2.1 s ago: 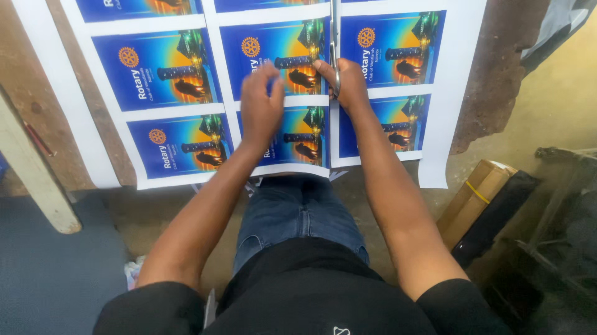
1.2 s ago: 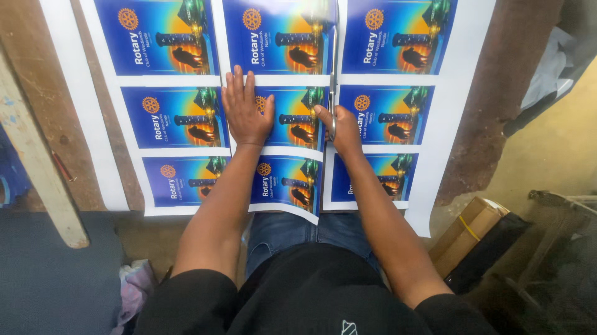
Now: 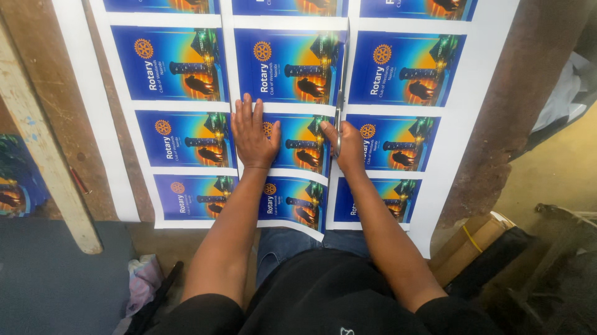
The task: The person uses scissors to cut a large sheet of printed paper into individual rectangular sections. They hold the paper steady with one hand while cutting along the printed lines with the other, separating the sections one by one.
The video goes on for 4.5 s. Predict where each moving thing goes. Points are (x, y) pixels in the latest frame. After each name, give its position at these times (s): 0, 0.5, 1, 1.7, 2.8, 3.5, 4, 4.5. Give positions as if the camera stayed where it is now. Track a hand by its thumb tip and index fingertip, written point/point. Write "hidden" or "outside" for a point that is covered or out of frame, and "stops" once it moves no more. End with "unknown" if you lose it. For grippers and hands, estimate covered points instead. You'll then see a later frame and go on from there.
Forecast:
metal scissors: (339, 108) (339, 107) (341, 91) (343, 73) (347, 41) (348, 18) (348, 12) outside
right hand: (322, 120)/(330, 138) (320, 120)/(330, 137) (325, 102)/(332, 120) (325, 84)/(334, 105) (328, 50)/(336, 73) (329, 29)/(341, 49) (331, 21)/(341, 44) (330, 1)/(349, 27)

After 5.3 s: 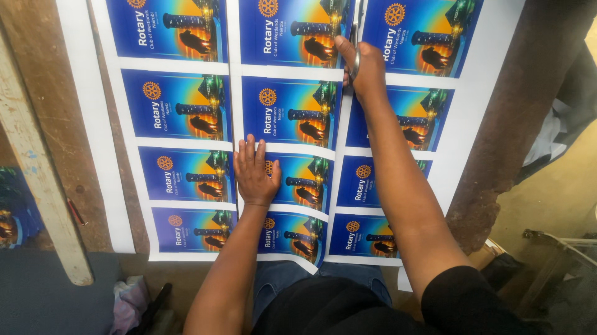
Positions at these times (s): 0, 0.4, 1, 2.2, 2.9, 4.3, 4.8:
metal scissors: (357, 33) (357, 29) (355, 24) (366, 294) (412, 309) (406, 272) (406, 272)
large sheet of printed Rotary cards: (288, 137) (289, 134) (288, 136) (283, 153) (283, 153) (290, 193) (292, 201)
left hand: (276, 162)/(262, 141) (276, 162)/(262, 141) (276, 161)/(262, 141) (296, 224)/(287, 205) (362, 268)/(363, 261) (385, 256)/(374, 245) (386, 260)/(378, 252)
right hand: (336, 39)/(349, 61) (337, 35)/(347, 57) (335, 29)/(351, 51) (354, 310)/(359, 317) (405, 321)/(395, 322) (394, 276)/(395, 282) (393, 276)/(396, 284)

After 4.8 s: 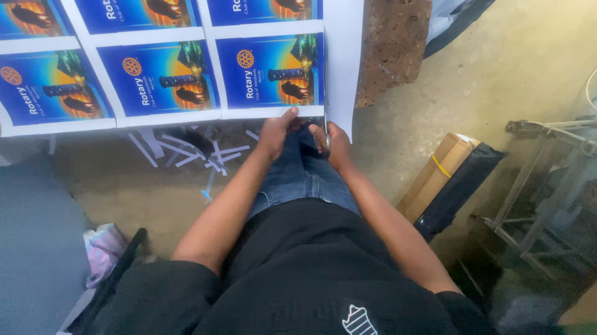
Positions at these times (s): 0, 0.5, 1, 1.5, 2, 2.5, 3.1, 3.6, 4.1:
metal scissors: (326, 119) (325, 119) (326, 104) (325, 103) (325, 94) (325, 87) (324, 66) (323, 50) (324, 43)
right hand: (308, 124)/(319, 139) (305, 124)/(317, 140) (304, 108)/(316, 123) (304, 109)/(316, 123) (304, 99)/(316, 113) (304, 91)/(316, 107) (299, 67)/(312, 87) (294, 53)/(311, 75) (296, 46)/(312, 67)

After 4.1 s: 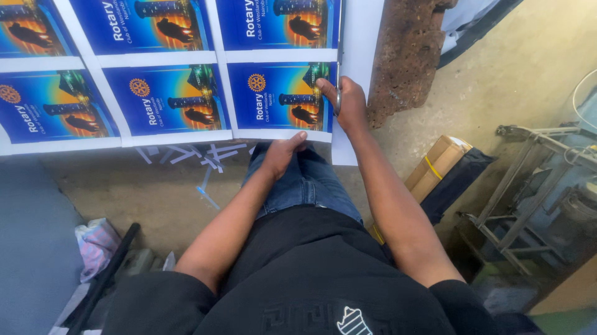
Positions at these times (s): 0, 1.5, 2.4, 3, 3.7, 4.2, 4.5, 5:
metal scissors: (339, 73) (343, 24) outside outside outside outside outside outside
large sheet of printed Rotary cards: (185, 68) (175, 57) (171, 53) (168, 44) (165, 33) (161, 23) (152, 8) (155, 3)
left hand: (306, 131)/(302, 127) (303, 135)/(305, 131) (303, 134)/(307, 134) (303, 135)/(308, 134) (303, 133)/(308, 133) (307, 140)/(317, 151) (311, 83)/(312, 93) (340, 60)/(350, 24)
right hand: (311, 75)/(325, 93) (319, 32)/(324, 46) outside/(334, 15) outside outside outside outside outside

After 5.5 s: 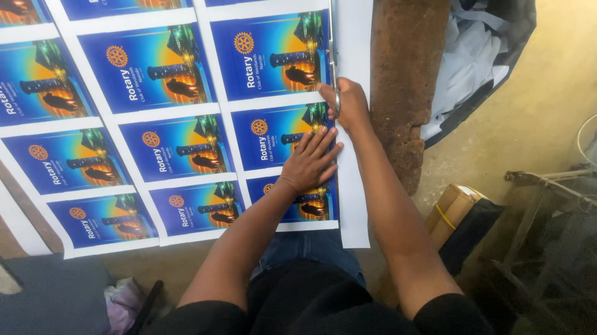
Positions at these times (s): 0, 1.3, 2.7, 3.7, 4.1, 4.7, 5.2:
metal scissors: (333, 67) (331, 30) outside outside outside outside outside
large sheet of printed Rotary cards: (187, 126) (177, 100) (172, 91) (167, 80) (164, 74) stops
right hand: (318, 83)/(326, 97) (314, 43)/(322, 58) (316, 4)/(321, 18) outside outside outside outside

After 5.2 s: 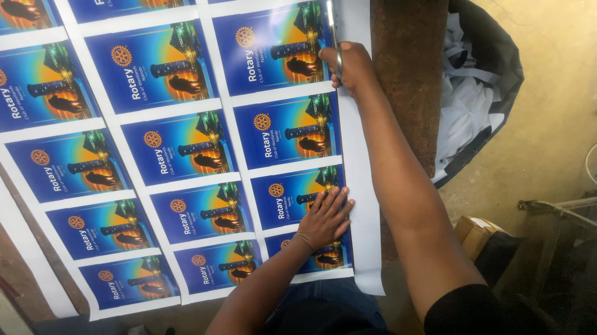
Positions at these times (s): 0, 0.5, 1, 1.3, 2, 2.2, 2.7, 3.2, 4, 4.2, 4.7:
metal scissors: (335, 37) (333, 39) (338, 85) (356, 173) (371, 202) (371, 198) (380, 223) (414, 250) (391, 248) (391, 242) (388, 249)
large sheet of printed Rotary cards: (191, 153) (189, 154) (181, 181) (186, 214) (249, 233) (249, 233) (249, 233) (295, 208) (340, 220) (342, 227) (342, 233)
left hand: (350, 223)/(354, 200) (351, 224)/(354, 200) (352, 224)/(355, 201) (353, 222)/(352, 206) (345, 263)/(340, 257) (343, 269)/(334, 263) (318, 257)/(307, 253) (343, 235)/(347, 233) (350, 245)/(351, 242) (349, 250)/(351, 245) (350, 253)/(351, 249)
right hand: (322, 52)/(323, 60) (323, 56)/(322, 61) (324, 108)/(334, 117) (345, 203)/(353, 210) (362, 223)/(372, 226) (363, 219)/(373, 220) (388, 248)/(395, 248) (436, 273)/(442, 259) (423, 262)/(419, 250) (417, 254)/(417, 244) (415, 262)/(415, 252)

